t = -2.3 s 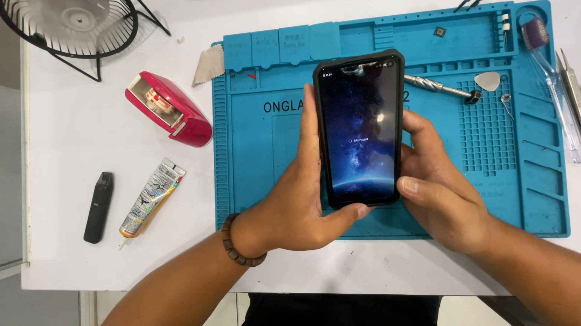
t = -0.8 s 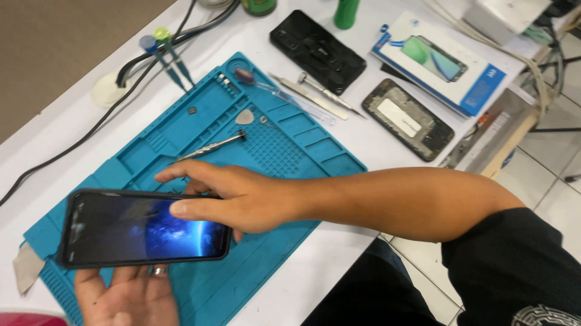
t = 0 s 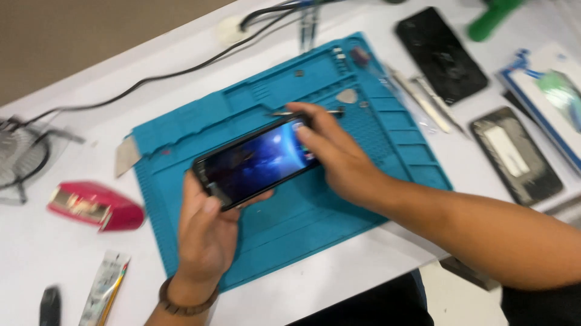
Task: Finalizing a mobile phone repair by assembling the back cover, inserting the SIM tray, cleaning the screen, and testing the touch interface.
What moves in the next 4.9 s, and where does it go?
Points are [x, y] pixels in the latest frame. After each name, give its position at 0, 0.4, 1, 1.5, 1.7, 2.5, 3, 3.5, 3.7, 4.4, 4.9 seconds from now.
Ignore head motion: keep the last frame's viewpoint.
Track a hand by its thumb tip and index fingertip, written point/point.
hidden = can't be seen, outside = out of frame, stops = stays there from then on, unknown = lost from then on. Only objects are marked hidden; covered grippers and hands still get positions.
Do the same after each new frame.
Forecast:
smartphone in black case: [259, 162] [254, 165] [255, 169] [255, 171] [256, 170] [254, 170] [236, 171] [236, 183] [246, 165] [253, 160] [244, 167]
left hand: [215, 199]/[221, 157] [207, 194]/[218, 155] [202, 195]/[212, 158] [199, 195]/[211, 160] [197, 196]/[210, 158] [200, 197]/[199, 152] [162, 186]/[181, 144] [228, 221]/[186, 148] [249, 222]/[196, 150] [262, 210]/[216, 152] [247, 215]/[204, 152]
right hand: [301, 129]/[287, 107] [309, 144]/[294, 113] [314, 168]/[295, 120] [308, 167]/[295, 122] [315, 165]/[297, 121] [314, 160]/[297, 119] [301, 164]/[278, 150] [288, 201]/[257, 170] [294, 186]/[266, 156] [294, 195]/[264, 156] [281, 204]/[261, 158]

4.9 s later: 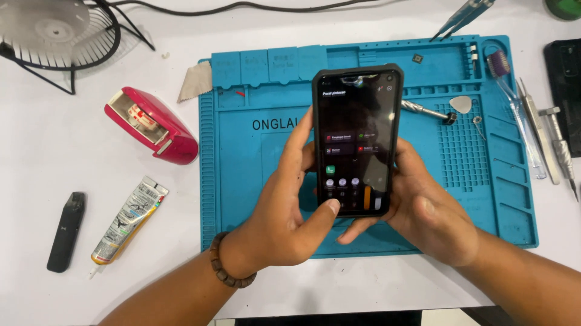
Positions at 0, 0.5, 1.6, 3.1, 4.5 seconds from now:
smartphone in black case: [356, 142] [355, 144] [350, 149] [351, 152] [344, 158]
left hand: [337, 197]/[312, 109] [332, 190]/[312, 114] [324, 188]/[304, 107] [328, 188]/[303, 110] [339, 208]/[304, 113]
right hand: [418, 204]/[361, 136] [413, 210]/[357, 142] [410, 213]/[354, 141] [414, 213]/[356, 137] [417, 223]/[355, 141]

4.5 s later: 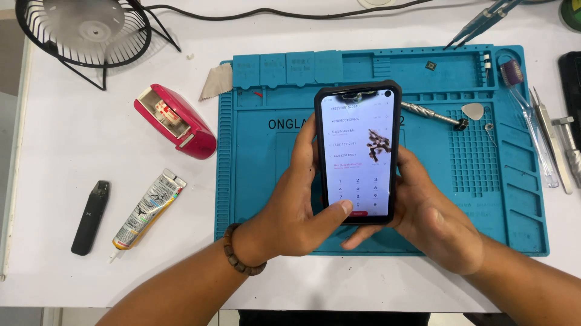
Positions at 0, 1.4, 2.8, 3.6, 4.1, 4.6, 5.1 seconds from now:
smartphone in black case: [357, 154] [351, 166] [353, 158] [335, 150] [335, 159] [331, 166] [338, 158]
left hand: [350, 201]/[320, 111] [307, 154]/[313, 107] [310, 159]/[317, 105] [308, 160]/[295, 93] [314, 163]/[302, 104] [318, 156]/[304, 114] [347, 191]/[294, 88]
right hand: [425, 213]/[367, 139] [407, 177]/[373, 144] [359, 221]/[386, 133] [361, 219]/[367, 146] [363, 217]/[365, 152] [358, 238]/[364, 155] [367, 231]/[368, 147]

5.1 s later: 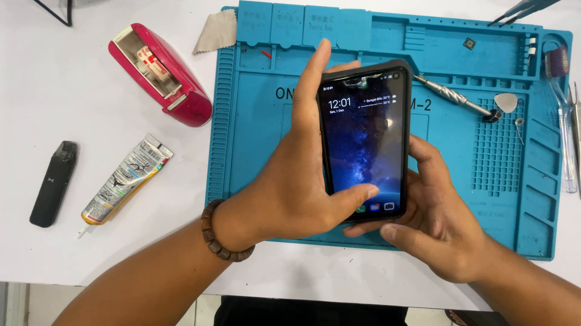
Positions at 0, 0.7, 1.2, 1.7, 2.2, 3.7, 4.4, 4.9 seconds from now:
smartphone in black case: [365, 142] [361, 147] [364, 145] [345, 160] [358, 157] [381, 183] [377, 185] [377, 187]
left hand: [374, 184]/[325, 47] [372, 168]/[333, 63] [361, 166]/[333, 60] [346, 130]/[334, 103] [340, 137]/[341, 84] [360, 158]/[378, 112] [376, 183]/[375, 129] [374, 187]/[375, 129]
right hand: [385, 228]/[396, 132] [382, 232]/[392, 137] [385, 233]/[394, 134] [370, 249]/[387, 150] [394, 232]/[393, 144] [414, 177]/[387, 153] [395, 189]/[378, 158] [393, 189]/[377, 161]

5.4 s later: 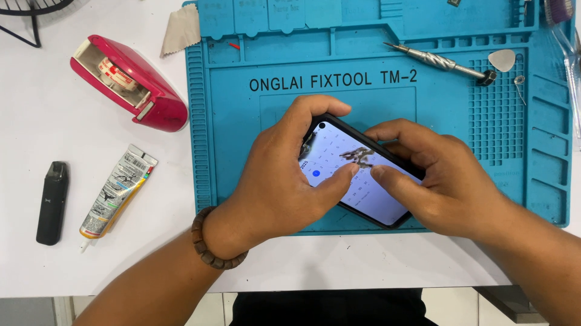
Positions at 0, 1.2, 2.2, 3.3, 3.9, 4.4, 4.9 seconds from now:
left hand: [354, 169]/[344, 115] [353, 170]/[348, 115] [354, 168]/[346, 119] [353, 169]/[347, 121] [354, 169]/[348, 123] [339, 163]/[351, 116] [344, 158]/[349, 123]

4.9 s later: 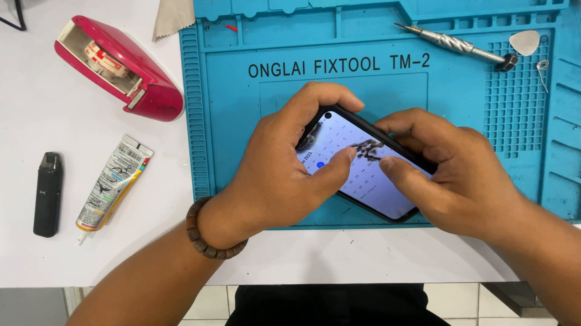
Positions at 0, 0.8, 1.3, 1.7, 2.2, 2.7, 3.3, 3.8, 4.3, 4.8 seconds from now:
smartphone in black case: [364, 164] [366, 162] [363, 164] [361, 164] [365, 172] [364, 172] [363, 171] [364, 166] [357, 155] [355, 147]
left hand: [350, 151]/[356, 112] [352, 158]/[359, 100] [356, 154]/[353, 112] [352, 146]/[355, 113] [358, 152]/[354, 129] [359, 154]/[354, 130] [357, 148]/[355, 131] [348, 138]/[359, 115] [288, 86]/[327, 104] [250, 86]/[296, 63]
right hand: [386, 162]/[373, 135] [397, 162]/[369, 129] [386, 157]/[370, 135] [395, 159]/[366, 142] [384, 162]/[369, 165] [380, 165]/[368, 164] [383, 163]/[368, 161] [397, 161]/[372, 156] [371, 191]/[377, 110] [364, 186]/[376, 92]

